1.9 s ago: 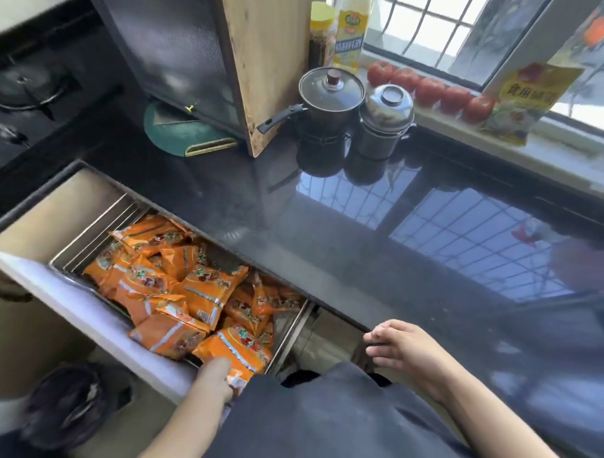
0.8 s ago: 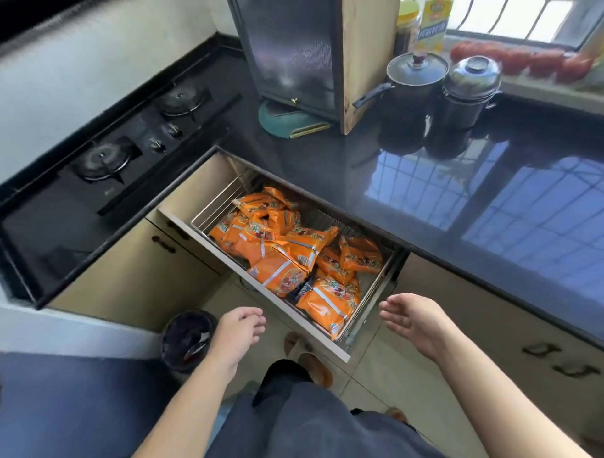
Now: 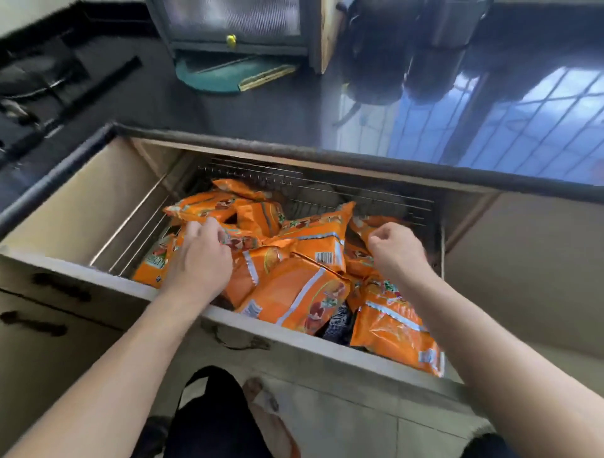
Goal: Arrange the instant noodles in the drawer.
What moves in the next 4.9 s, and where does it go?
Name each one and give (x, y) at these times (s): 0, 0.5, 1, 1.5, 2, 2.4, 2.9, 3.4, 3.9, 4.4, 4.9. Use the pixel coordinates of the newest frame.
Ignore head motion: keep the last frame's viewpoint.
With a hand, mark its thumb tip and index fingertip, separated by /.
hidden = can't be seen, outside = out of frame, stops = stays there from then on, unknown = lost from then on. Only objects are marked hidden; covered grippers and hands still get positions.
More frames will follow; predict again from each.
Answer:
orange instant noodle packet: (373, 227) (373, 227) (374, 235) (380, 232) (383, 219) (395, 231) (380, 249) (353, 192) (363, 185) (395, 214) (383, 206)
orange instant noodle packet: hidden hidden (342, 214) (337, 230) (333, 228) (331, 236) hidden hidden hidden hidden hidden
orange instant noodle packet: (316, 241) (316, 241) (320, 249) (301, 278) (299, 274) (295, 259) stops
left hand: (215, 242)/(223, 240) (217, 240)/(216, 238) (359, 216)/(338, 192) (326, 264)/(320, 245) (333, 257)/(320, 245) (320, 180)/(328, 192) (342, 190)/(359, 222) (348, 194)/(352, 178) (359, 198)/(372, 190) (365, 224)/(376, 227) (363, 212)/(376, 211)
right hand: (373, 235)/(367, 237) (376, 274)/(368, 274) (378, 223)/(376, 227) (372, 236)/(385, 227) (395, 230)/(392, 222) (411, 221)/(411, 221) (400, 235)/(395, 237) (430, 177)/(448, 155) (410, 186)/(392, 192) (440, 202)/(438, 217) (438, 191)/(441, 197)

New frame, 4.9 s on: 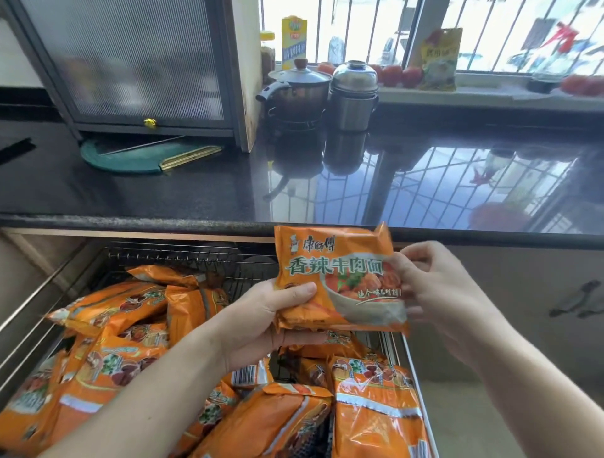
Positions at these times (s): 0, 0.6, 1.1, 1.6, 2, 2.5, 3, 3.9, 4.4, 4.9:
orange instant noodle packet: (340, 279) (412, 314) (331, 286) (332, 288) (333, 289) (373, 295) stops
orange instant noodle packet: hidden (292, 291) (278, 308) (279, 309) (279, 307) (313, 275) (315, 327) (327, 302) (337, 311) (337, 290)
left hand: (316, 286)/(328, 281) (294, 317)/(279, 280) (265, 337)/(262, 315) (266, 344)/(262, 319) (277, 331)/(265, 318) (292, 265)/(295, 265) (295, 272)/(285, 276) (303, 277)/(309, 294) (312, 309)/(314, 303) (271, 286)/(262, 286)
right hand: (386, 252)/(388, 258) (417, 310)/(413, 316) (347, 288)/(343, 288) (327, 313)/(305, 284) (345, 309)/(318, 275) (371, 262)/(358, 270) (332, 322)/(322, 310) (365, 270)/(352, 274) (378, 268)/(379, 270) (359, 291)/(357, 299)

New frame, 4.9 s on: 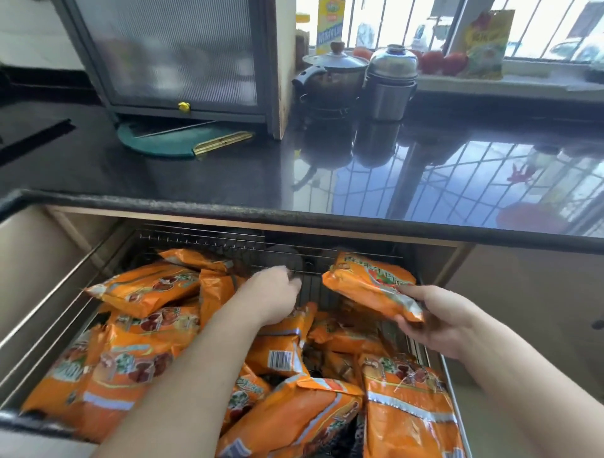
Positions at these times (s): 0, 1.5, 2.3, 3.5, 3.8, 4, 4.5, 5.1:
orange instant noodle packet: (372, 285) (314, 283) stops
orange instant noodle packet: (346, 336) (328, 324) (360, 299) (374, 285) (374, 285) (381, 281) stops
orange instant noodle packet: (281, 342) (279, 353) (277, 355) (294, 342) (286, 326) (274, 298) (332, 308) (311, 308)
left hand: (302, 277)/(291, 277) (304, 323)/(287, 323) (351, 277)/(353, 299) (326, 344)/(300, 301) (287, 346)/(287, 312) (279, 296)/(278, 279) (307, 264)/(315, 280) (268, 276)/(280, 289)
right hand: (392, 288)/(389, 296) (326, 340)/(331, 320) (402, 252)/(389, 267) (387, 313)/(364, 264) (357, 303)/(359, 262) (350, 288)/(356, 263) (346, 289)/(338, 297) (314, 361)/(316, 275)

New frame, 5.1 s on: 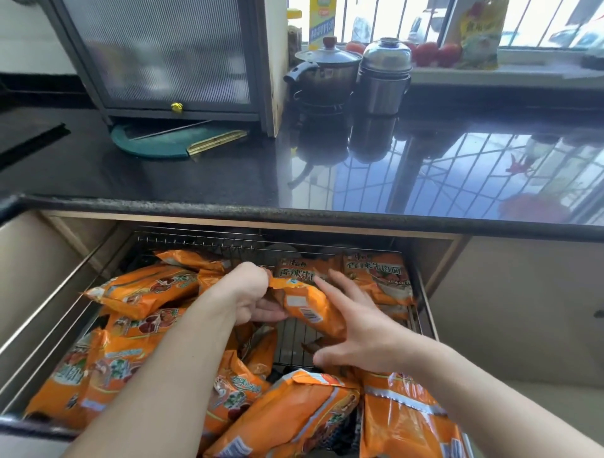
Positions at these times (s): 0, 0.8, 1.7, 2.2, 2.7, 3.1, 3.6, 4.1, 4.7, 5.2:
orange instant noodle packet: (307, 304) (290, 273) (311, 275) stops
orange instant noodle packet: (406, 414) (406, 414) (405, 412) (428, 373) (351, 279) (347, 307) (368, 250) (365, 309) (355, 321) (360, 280)
left hand: (265, 274)/(277, 287) (251, 271)/(248, 270) (337, 333)/(331, 341) (333, 345)/(336, 352) (326, 254)/(337, 269) (330, 287)/(331, 279) (346, 263)/(337, 239) (339, 281)/(345, 277) (328, 256)/(334, 279) (316, 276)/(291, 257)
right hand: (312, 357)/(313, 272) (313, 296)/(295, 269) (383, 384)/(379, 364) (403, 344)/(401, 326) (328, 333)/(330, 310) (385, 257)/(382, 264) (367, 289)/(357, 261) (391, 269)/(391, 269) (388, 270)/(376, 289) (380, 279)/(382, 281)

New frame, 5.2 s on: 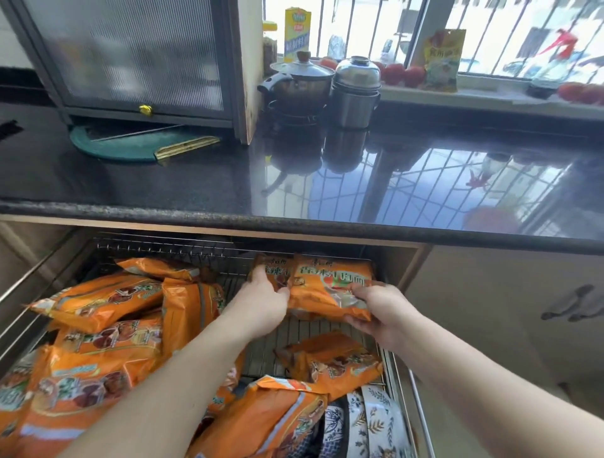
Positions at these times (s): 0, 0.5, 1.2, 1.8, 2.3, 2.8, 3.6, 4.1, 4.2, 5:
orange instant noodle packet: (330, 288) (347, 284) (351, 276) stops
orange instant noodle packet: (264, 418) (264, 418) (257, 418) (302, 312) (288, 314) (257, 301) (271, 277) stops
orange instant noodle packet: (332, 362) (332, 362) (332, 362) (332, 362) (332, 362) (332, 362) (332, 362) (307, 378) (305, 375) (308, 327)
left hand: (286, 284)/(262, 265) (294, 323)/(282, 333) (279, 382)/(303, 356) (278, 304)/(277, 275) (302, 292)/(299, 297) (263, 284)/(259, 296) (240, 297)/(241, 306) (270, 310)/(277, 313) (271, 313)/(278, 315) (306, 292)/(303, 298)
right hand: (350, 286)/(351, 288) (339, 311)/(333, 256) (349, 286)/(354, 266) (327, 289)/(313, 288) (307, 292)/(291, 281) (290, 337)/(272, 284) (317, 333)/(295, 294) (353, 386)/(302, 340) (348, 379)/(301, 339) (342, 264)/(340, 264)

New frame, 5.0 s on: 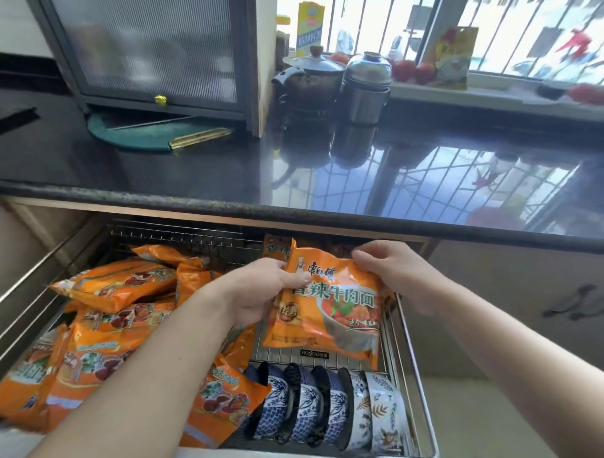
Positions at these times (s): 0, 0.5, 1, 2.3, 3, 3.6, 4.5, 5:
orange instant noodle packet: (326, 304) (325, 310) (342, 336) (354, 353) (354, 353) (354, 353) hidden hidden
orange instant noodle packet: (222, 401) (222, 401) (222, 401) (256, 353) (326, 293) (369, 319) (350, 329) (351, 331)
left hand: (316, 279)/(312, 286) (303, 273)/(296, 274) (289, 284)/(281, 279) (272, 241)/(278, 252) (313, 273)/(311, 268) (286, 290)/(281, 303) (276, 330)/(259, 310) (252, 350)/(249, 318)
right hand: (351, 254)/(348, 255) (346, 335)/(333, 307) (368, 344)/(339, 315) (284, 338)/(280, 325) (371, 232)/(341, 255) (373, 275)/(374, 283) (342, 346)/(327, 309) (338, 346)/(329, 314)

